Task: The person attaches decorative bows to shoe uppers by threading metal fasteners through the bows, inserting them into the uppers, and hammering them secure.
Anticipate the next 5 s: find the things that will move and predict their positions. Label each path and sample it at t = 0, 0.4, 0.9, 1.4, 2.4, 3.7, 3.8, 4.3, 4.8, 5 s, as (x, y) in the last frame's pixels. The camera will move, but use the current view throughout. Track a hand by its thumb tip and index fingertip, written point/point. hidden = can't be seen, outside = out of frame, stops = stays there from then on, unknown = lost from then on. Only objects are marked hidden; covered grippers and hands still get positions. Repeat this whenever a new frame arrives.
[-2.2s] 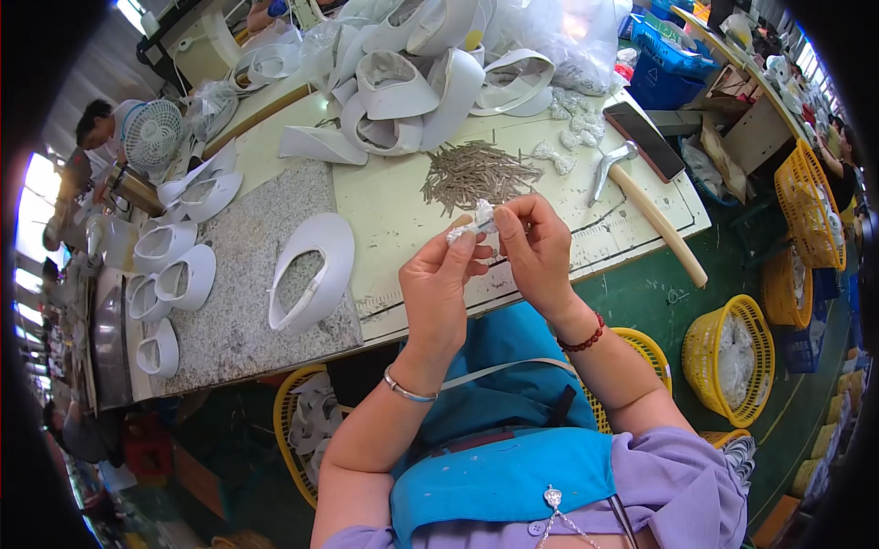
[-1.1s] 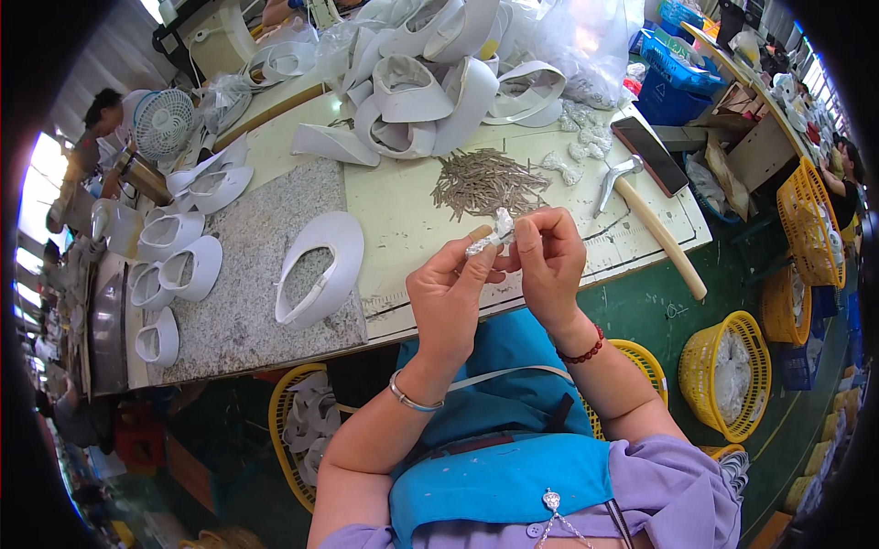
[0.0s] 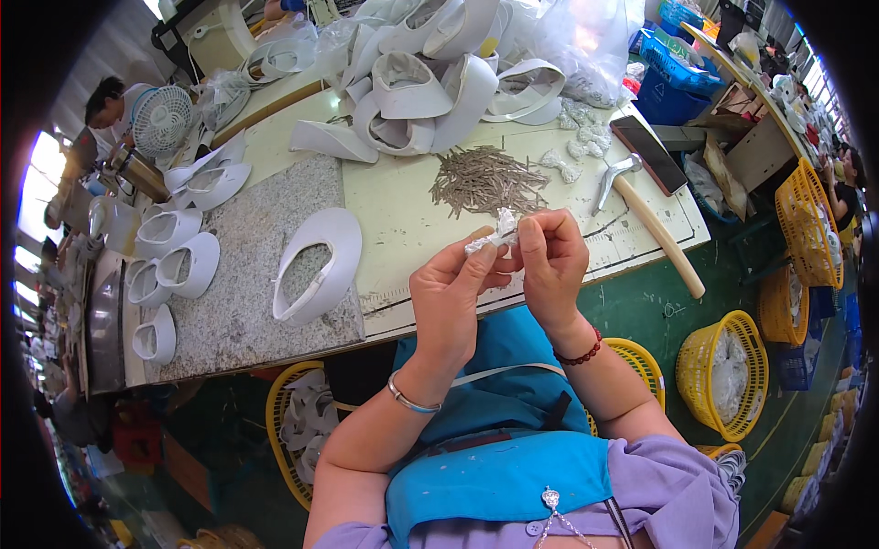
white beaded bow: (496, 233) (492, 237) (492, 244) (491, 250) (497, 252) (470, 298) (459, 292) (425, 256) (425, 307) (432, 297)
white shoe upper: (319, 266) (319, 266) (319, 266) (319, 266) (319, 266) (345, 221) (346, 209) (394, 269) (407, 281) (406, 288)
left hand: (483, 247)/(489, 230) (483, 248)/(487, 233) (484, 253)/(494, 243) (484, 259)/(496, 244) (491, 267)/(494, 247) (356, 253)/(339, 212) (353, 234)/(338, 186) (339, 256)/(374, 261) (390, 289)/(398, 254) (384, 289)/(381, 256)
right hand: (523, 224)/(524, 229) (513, 231)/(514, 235) (514, 227)/(510, 245) (516, 242)/(510, 249) (500, 275)/(522, 255) (480, 290)/(471, 287) (468, 285)/(461, 277) (444, 249)/(432, 235) (438, 297)/(427, 278) (441, 280)/(435, 268)

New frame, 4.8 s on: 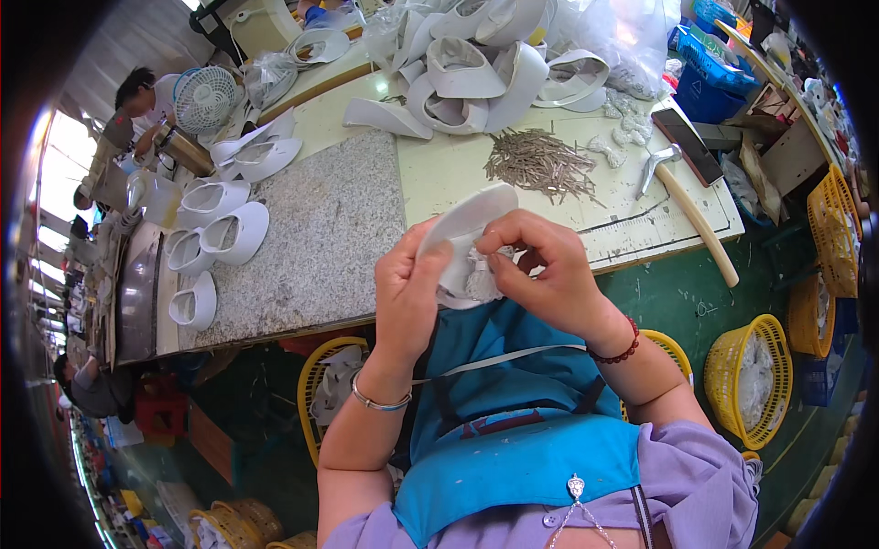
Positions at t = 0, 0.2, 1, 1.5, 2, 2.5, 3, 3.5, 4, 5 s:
white beaded bow: (482, 272) (487, 265) (489, 275) (496, 269) (491, 264) (493, 257) (498, 255) (497, 250) (494, 258) (493, 268)
white shoe upper: (467, 244) (467, 250) (479, 250) (481, 250) (471, 249) (479, 243) (490, 238) (488, 234) (487, 236) (469, 246)
left hand: (448, 254)/(456, 222) (443, 253)/(440, 222) (467, 273)/(462, 259) (469, 270)/(463, 255) (455, 270)/(447, 247) (461, 287)/(457, 252) (481, 301)/(460, 242) (472, 300)/(461, 247) (477, 301)/(462, 248) (470, 277)/(467, 259)
right hand: (494, 263)/(486, 244) (497, 247)/(491, 237) (491, 281)/(493, 250) (484, 275)/(497, 255) (484, 266)/(493, 244) (480, 257)/(490, 240) (480, 256)/(486, 237) (483, 252)/(491, 231) (477, 259)/(485, 240) (489, 284)/(485, 251)

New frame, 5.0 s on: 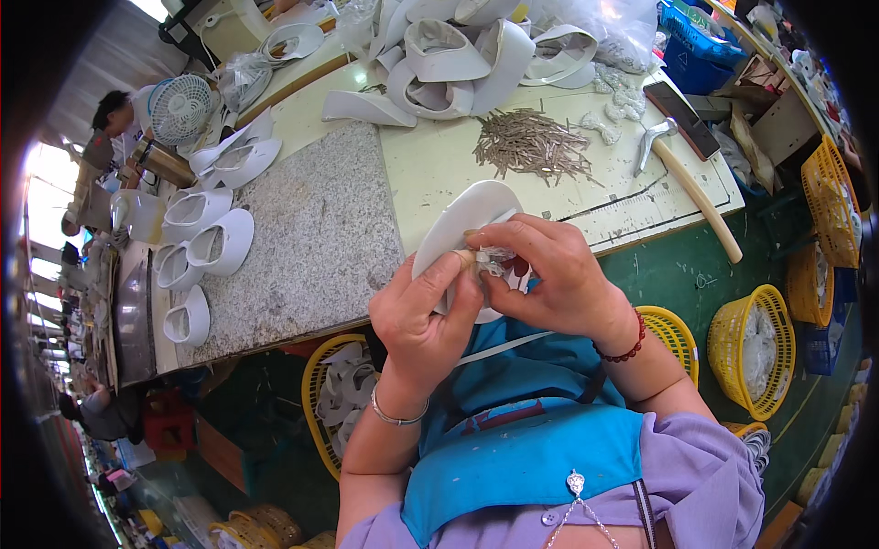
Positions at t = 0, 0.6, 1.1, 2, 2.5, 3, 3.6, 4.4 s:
white shoe upper: (466, 242) (468, 252) (474, 247) (478, 234) (481, 230) (497, 228) (503, 217) (498, 233)
left hand: (467, 271)/(464, 252) (465, 279)/(460, 256) (458, 263)/(437, 231) (461, 280)/(453, 243) (468, 296)/(457, 250) (473, 293)/(465, 240) (474, 284)/(471, 232) (480, 277)/(471, 230)
right hand: (488, 277)/(482, 244) (483, 281)/(487, 256) (489, 264)/(496, 244) (482, 258)/(496, 252) (482, 253)/(501, 251) (487, 257)/(502, 251) (489, 249)/(505, 243) (505, 260)/(498, 233)

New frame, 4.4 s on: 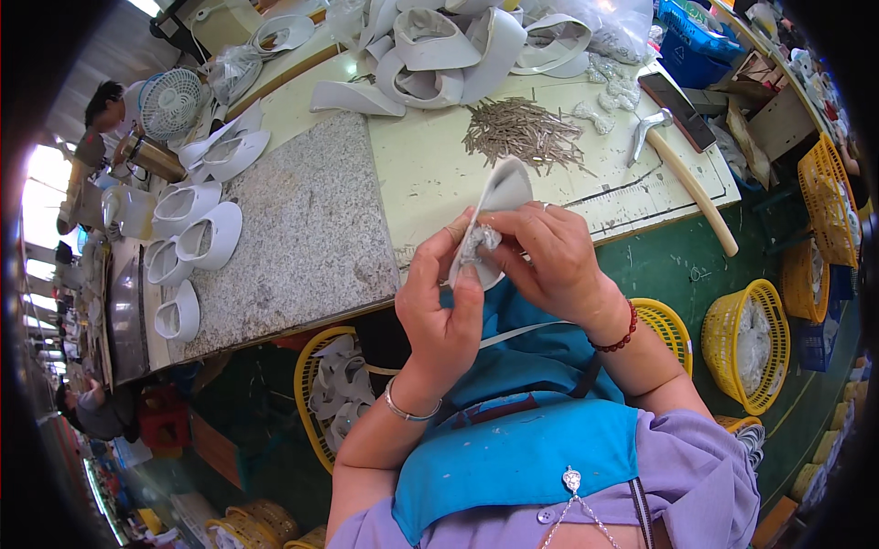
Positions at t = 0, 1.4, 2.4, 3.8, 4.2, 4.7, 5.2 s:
white beaded bow: (478, 244) (496, 250) (501, 253) (517, 262) (524, 262) (526, 288) (505, 273)
white shoe upper: (488, 222) (507, 227) (508, 233) (507, 241) (515, 239) (519, 260) (512, 241)
left hand: (468, 268)/(459, 220) (489, 255)/(470, 215) (492, 264)/(484, 222) (494, 274)/(494, 232) (500, 274)/(497, 229) (505, 278)/(498, 237) (481, 268)/(478, 237)
right hand: (494, 251)/(487, 223) (503, 259)/(506, 241) (511, 258)/(511, 238) (532, 245)/(521, 227) (528, 255)/(525, 232) (534, 277)/(536, 269) (518, 271)/(520, 258)

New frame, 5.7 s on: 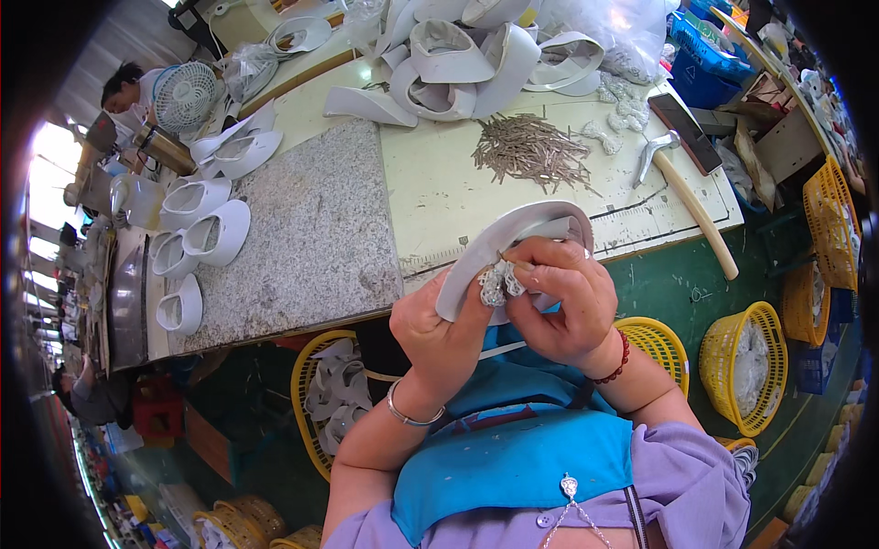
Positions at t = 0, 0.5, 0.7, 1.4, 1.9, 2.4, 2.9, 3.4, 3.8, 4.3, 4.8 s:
white beaded bow: (499, 281) (508, 284) (522, 294) (516, 297) hidden hidden hidden hidden hidden hidden hidden
white shoe upper: (511, 250) (512, 255) (519, 268) (517, 278) (510, 275) (353, 245) (354, 247) (356, 242) (350, 238) (359, 241) (361, 242)
wooden-handled hammer: (687, 194) (687, 194) (687, 194) (687, 194) (687, 194) (687, 194) (687, 194) (687, 194) (687, 194) (683, 178) (541, 200)
left hand: (482, 280)/(474, 254) (488, 282)/(490, 242) (494, 289)/(496, 252) (502, 292)/(498, 259) (501, 290)/(497, 257) (372, 296)/(356, 266) (369, 298)/(348, 271) (373, 299)/(356, 270) (373, 297)/(355, 268) (375, 300)/(356, 269) (380, 297)/(361, 268)
right hand: (514, 282)/(522, 272) (520, 281)/(522, 259) (537, 281)/(537, 259) (528, 286)/(534, 276) (522, 270)/(544, 240) (410, 264)/(391, 253) (402, 286)/(384, 262) (392, 285)/(373, 261) (404, 296)/(394, 274) (674, 172)/(676, 152) (552, 200)/(539, 195)

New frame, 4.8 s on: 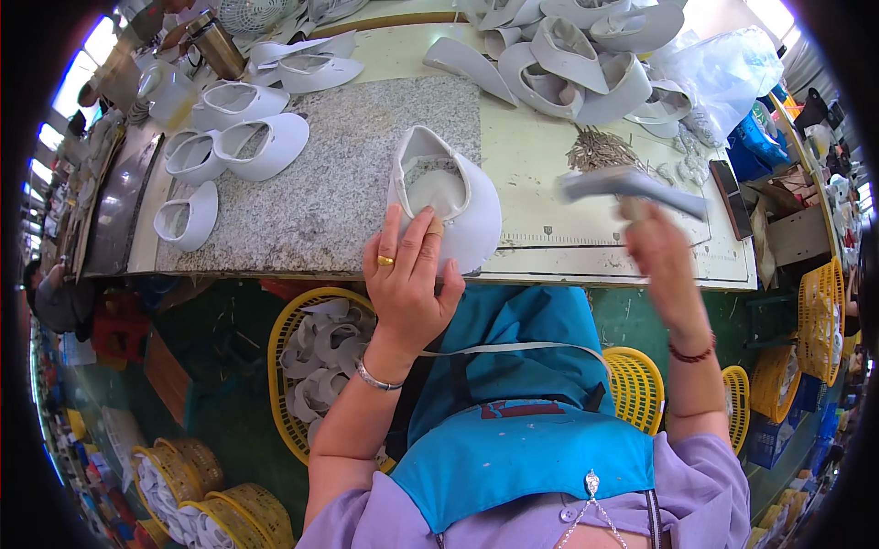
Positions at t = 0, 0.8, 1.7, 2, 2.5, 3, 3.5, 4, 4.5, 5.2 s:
white shoe upper: (444, 199) (437, 198) (440, 198) (442, 200) (432, 201) (426, 189) (287, 89) (298, 98) stops
wooden-handled hammer: (640, 220) (544, 216) (534, 230) (535, 202) (535, 199) (522, 239) (686, 247) (721, 248) (718, 249) (722, 259)
white shoe upper: (470, 65) (470, 65) (470, 65) (470, 65) (470, 65) (470, 65) (470, 65) (470, 65) (490, 66) (465, 90)
left hand: (446, 262)/(434, 226) (449, 263)/(432, 226) (441, 254)/(438, 213) (446, 254)/(440, 215) (445, 252)/(426, 213) (447, 245)/(421, 180) (331, 116)/(309, 86) (448, 76)/(450, 53) (448, 81)/(453, 68) (450, 48)/(449, 52)
right hand: (646, 222)/(626, 214) (517, 232)/(529, 230) (525, 225)/(517, 214) (526, 202)/(506, 180) (518, 212)/(523, 204) (511, 234)/(512, 216) (675, 243)/(669, 235) (715, 236)/(721, 230) (709, 230)/(716, 223) (667, 192)/(667, 188)

